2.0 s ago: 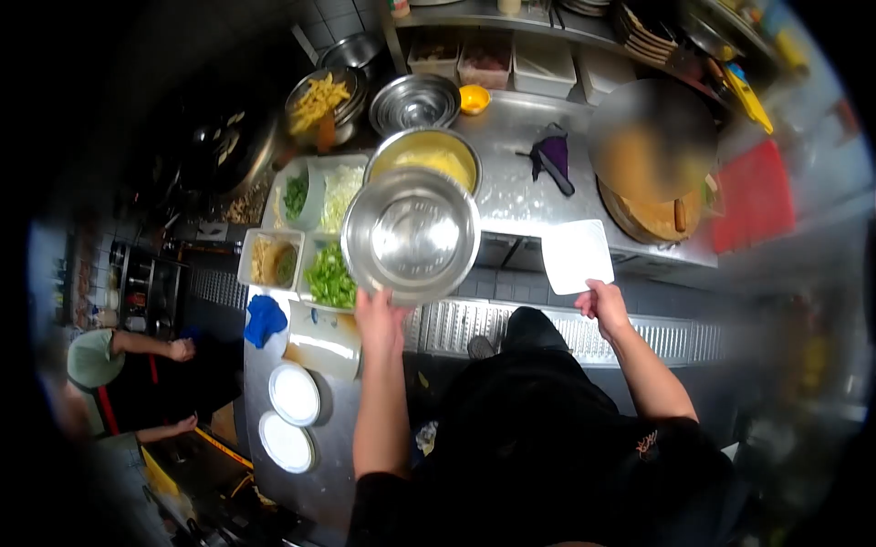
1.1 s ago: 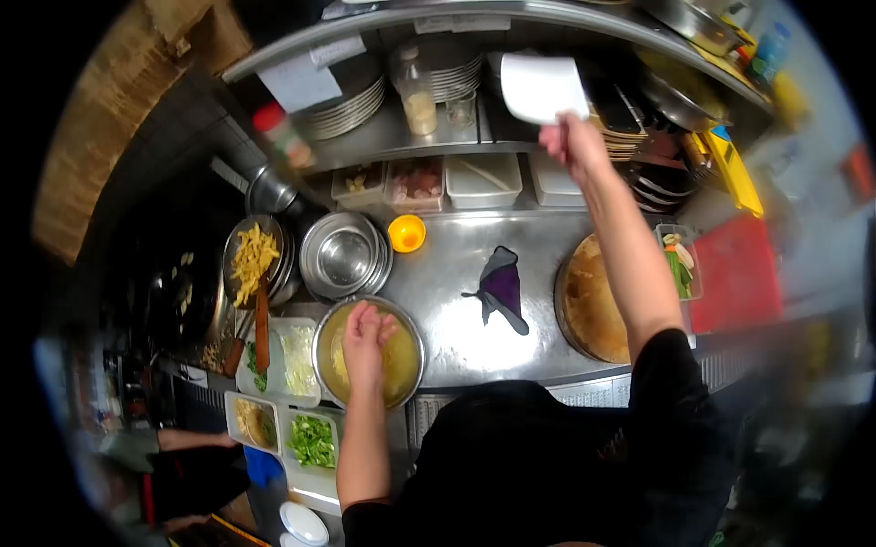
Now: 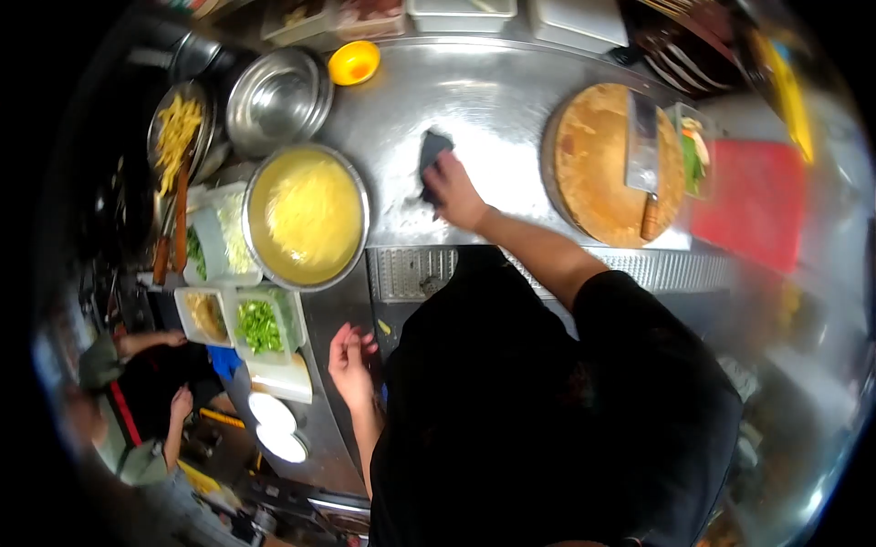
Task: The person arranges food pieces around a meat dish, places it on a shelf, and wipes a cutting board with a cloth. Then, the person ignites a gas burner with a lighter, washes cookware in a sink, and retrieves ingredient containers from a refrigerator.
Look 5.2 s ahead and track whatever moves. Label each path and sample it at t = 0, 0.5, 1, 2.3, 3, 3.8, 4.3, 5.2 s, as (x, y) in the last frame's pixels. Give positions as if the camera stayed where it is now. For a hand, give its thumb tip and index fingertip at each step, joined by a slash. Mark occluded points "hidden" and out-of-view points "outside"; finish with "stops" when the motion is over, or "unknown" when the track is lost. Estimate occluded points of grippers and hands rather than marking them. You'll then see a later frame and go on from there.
purple and gray cloth: (435, 161) (406, 306) (469, 331) (565, 155) (633, 114) (591, 142) (636, 129) (641, 232)
cleaver with wooden handle: (642, 150) (642, 150) (642, 150) (645, 177) (525, 249) (567, 245) (670, 208) (759, 248)
left hand: (352, 335)/(350, 324) (400, 360)/(370, 335) (469, 368)/(467, 348) (604, 256)/(617, 223) (512, 330)/(506, 311) (515, 314)/(505, 294) (566, 235)/(565, 231) (614, 231)/(619, 202)
right hand: (438, 203)/(429, 169) (412, 325)/(396, 311) (488, 362)/(475, 357) (632, 197)/(625, 174) (651, 172)/(649, 156) (642, 170)/(653, 148) (688, 163)/(692, 148) (691, 253)/(684, 241)

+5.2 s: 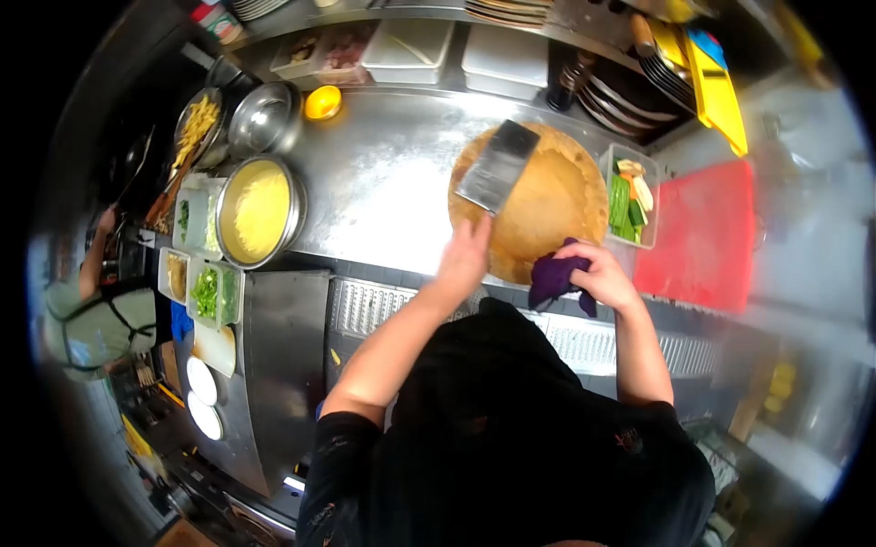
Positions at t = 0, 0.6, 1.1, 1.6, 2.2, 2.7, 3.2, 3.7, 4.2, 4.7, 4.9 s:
purple and gray cloth: (558, 278) (362, 163) (362, 163) hidden hidden hidden hidden hidden hidden hidden hidden
cleaver with wooden handle: (497, 168) (374, 329) hidden hidden hidden hidden hidden hidden hidden hidden hidden
left hand: (479, 248)/(484, 219) (378, 390)/(358, 383) (491, 458)/(489, 459) (449, 500)/(445, 499) (448, 515)/(446, 513) (429, 541)/(435, 541) outside (241, 538)/(237, 536) (192, 497)/(191, 494) (150, 463)/(147, 461) (139, 460)/(138, 458)
right hand: (568, 274)/(556, 258) (297, 290)/(217, 200) (224, 445)/(122, 443) unknown

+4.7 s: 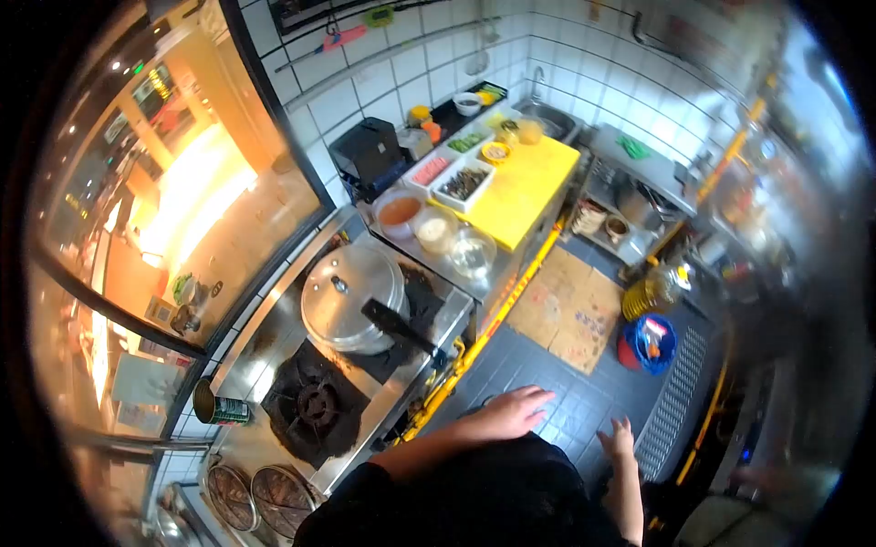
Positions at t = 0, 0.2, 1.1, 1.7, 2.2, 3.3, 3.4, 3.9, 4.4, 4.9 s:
pink long-neck lighter: (339, 40) (339, 40) (339, 40) (342, 40) (318, 36) (583, 265) (578, 275) (518, 379) (374, 433) (357, 435)
left hand: (543, 411)/(554, 393) (575, 340)/(579, 321) (408, 72)/(401, 72) (302, 51)/(306, 50) (279, 53)/(285, 51) (537, 359)/(535, 360) (535, 389)/(534, 390) (450, 454)/(446, 459) (382, 447)/(375, 451) (373, 449)/(379, 445)
right hand: (598, 435)/(615, 420) (613, 418)/(626, 407) (643, 268)/(643, 267) (655, 292)/(654, 295) (634, 287)/(635, 285) (608, 261)/(591, 257) (602, 269)/(590, 269) (523, 380)/(530, 383) (369, 434)/(372, 442) (345, 437)/(354, 444)

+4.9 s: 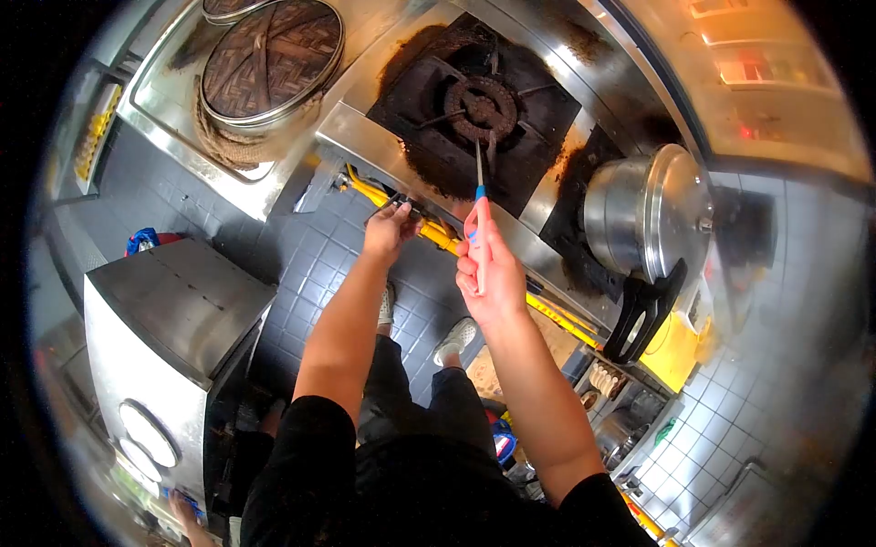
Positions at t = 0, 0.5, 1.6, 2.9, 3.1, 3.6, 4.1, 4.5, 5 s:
pink long-neck lighter: (482, 219) (485, 218) (509, 416) (504, 417) (505, 418) (508, 421) (508, 422) (510, 425) (603, 467)
left hand: (408, 204)/(412, 209) (407, 205)/(411, 212) (406, 205)/(409, 212) (407, 205)/(406, 213) (410, 207)/(408, 213) (414, 215)/(408, 211) (414, 216)/(404, 210) (414, 217)/(402, 211) (412, 277)/(398, 254)
right hand: (494, 211)/(475, 224) (493, 220)/(475, 210) (502, 435)/(522, 415) (496, 435)/(516, 415) (498, 434)/(518, 416) (499, 436)/(519, 417) (498, 439)/(520, 418) (499, 441)/(521, 421) (590, 473)/(599, 468)

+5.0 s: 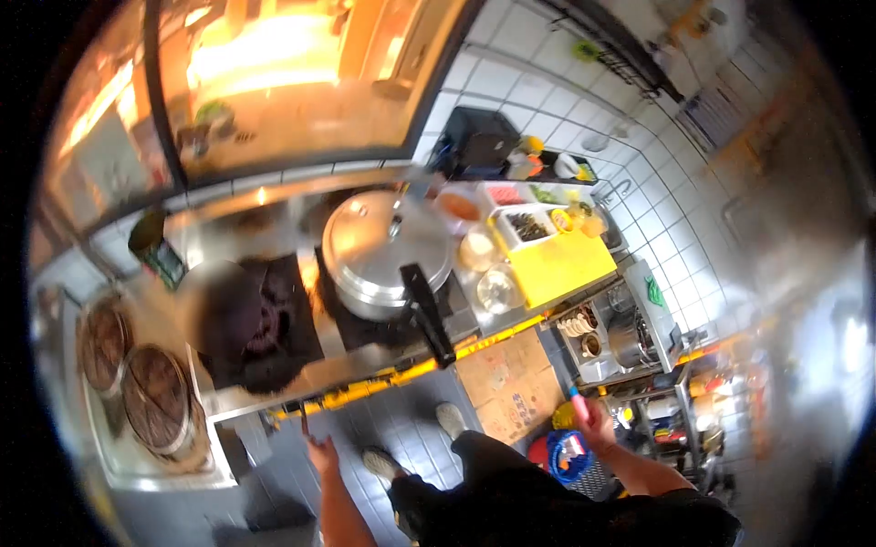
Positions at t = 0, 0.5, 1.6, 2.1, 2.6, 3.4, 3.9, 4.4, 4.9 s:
pink long-neck lighter: (578, 402) (583, 135) hidden hidden hidden hidden hidden hidden hidden
black wok with wooden handle: hidden hidden hidden (295, 403) (294, 397) (366, 507) (212, 410) (240, 311) (240, 282)
long steel ladle: hidden hidden hidden hidden (296, 379) (364, 488) (219, 420) (218, 315) (253, 299)
left hand: (332, 438)/(315, 434) (382, 494)/(364, 493) (450, 489)/(439, 496) (471, 506)/(455, 515) (489, 499)/(472, 511) (432, 545)/outside (389, 506)/(389, 509) (279, 475)/(271, 478) (218, 468)/(199, 469)
right hand: (578, 415)/(582, 403) (598, 147)/(608, 129) (541, 366)/(525, 364) (390, 404)/(397, 406) (332, 384)/(333, 392) (451, 482)/(452, 485) (400, 434)/(388, 414) (271, 381)/(277, 382) (392, 434)/(387, 423)

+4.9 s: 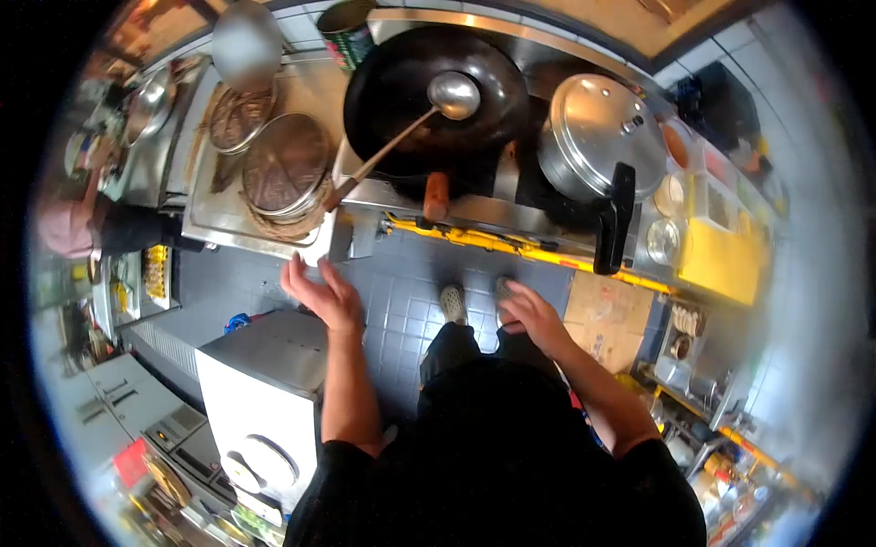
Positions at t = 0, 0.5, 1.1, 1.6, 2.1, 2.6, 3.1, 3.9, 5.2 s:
steel wool scrubber: hidden hidden hidden hidden hidden hidden (755, 278) (763, 242) (742, 250)
left hand: (328, 253)/(306, 247) (418, 225)/(417, 220) (506, 312)/(508, 300) (722, 326)/(722, 316) (755, 302)/(755, 295) (772, 308)/(773, 301) (766, 260)/(764, 251) (765, 274)/(763, 272) (752, 268)/(748, 269)
right hand: (516, 304)/(514, 291) (623, 425)/(624, 425) (641, 430)/(637, 432) (709, 375)/(710, 371) (743, 352)/(744, 349) (765, 289)/(768, 286) (755, 277)/(755, 275) (764, 247)/(766, 240) (743, 251)/(740, 252)

